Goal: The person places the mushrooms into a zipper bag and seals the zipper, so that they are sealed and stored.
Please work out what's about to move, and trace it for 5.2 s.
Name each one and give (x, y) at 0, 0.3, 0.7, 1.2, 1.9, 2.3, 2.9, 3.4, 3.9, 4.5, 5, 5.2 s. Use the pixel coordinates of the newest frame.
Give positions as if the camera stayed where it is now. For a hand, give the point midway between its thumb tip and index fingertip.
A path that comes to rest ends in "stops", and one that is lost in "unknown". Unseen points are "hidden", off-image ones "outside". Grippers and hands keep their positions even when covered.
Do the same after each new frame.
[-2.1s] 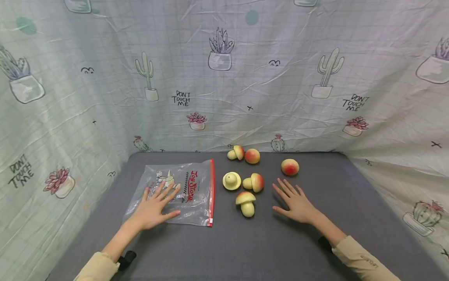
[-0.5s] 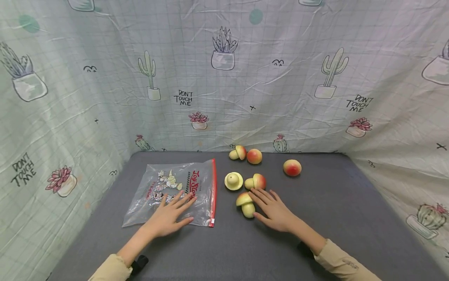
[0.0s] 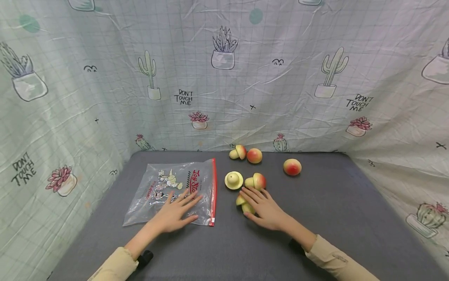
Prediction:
right hand: (241, 204) (235, 204) (226, 204) (217, 205) (213, 209) stops

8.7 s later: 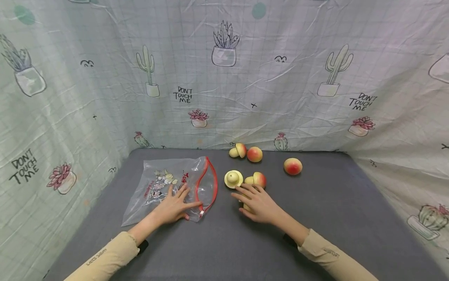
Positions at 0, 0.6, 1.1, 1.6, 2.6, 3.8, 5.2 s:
yellow toy mushroom with red cap: (246, 206) (246, 206) (246, 206) (248, 205) (245, 202) (245, 202) (225, 196)
right hand: (234, 203) (243, 204) (245, 207) (243, 210) (245, 204) (244, 202) (226, 198)

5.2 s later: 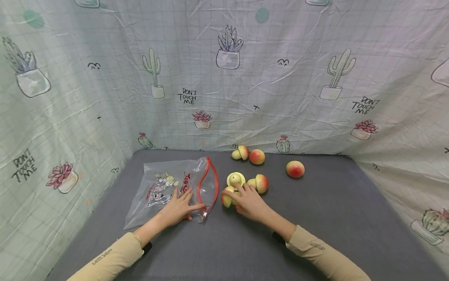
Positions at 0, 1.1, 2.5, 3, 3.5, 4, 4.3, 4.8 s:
yellow toy mushroom with red cap: (229, 197) (217, 186) (212, 182) stops
right hand: (228, 199) (218, 186) (213, 180) (212, 181) (213, 187) (216, 192) (216, 191) (217, 187)

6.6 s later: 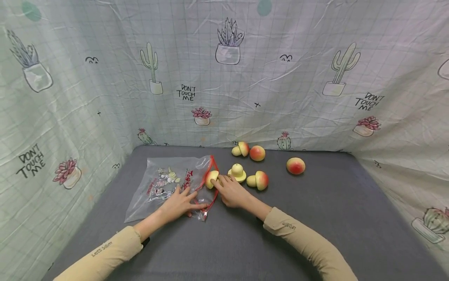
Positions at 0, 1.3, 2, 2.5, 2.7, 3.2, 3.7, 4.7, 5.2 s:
yellow toy mushroom with red cap: (213, 180) (212, 177) (211, 176) (211, 176) (210, 176) (210, 177) (206, 176) (204, 175) (203, 174)

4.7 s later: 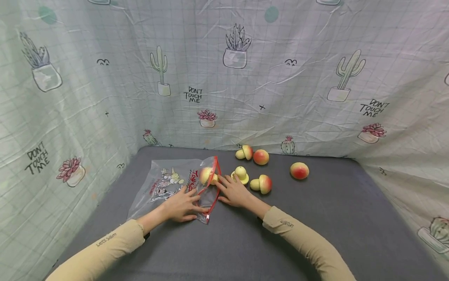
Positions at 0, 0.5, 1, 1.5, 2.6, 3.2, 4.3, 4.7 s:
right hand: (214, 190) (213, 188) (214, 189) (213, 187) (218, 188) (229, 187) (252, 188) (255, 188)

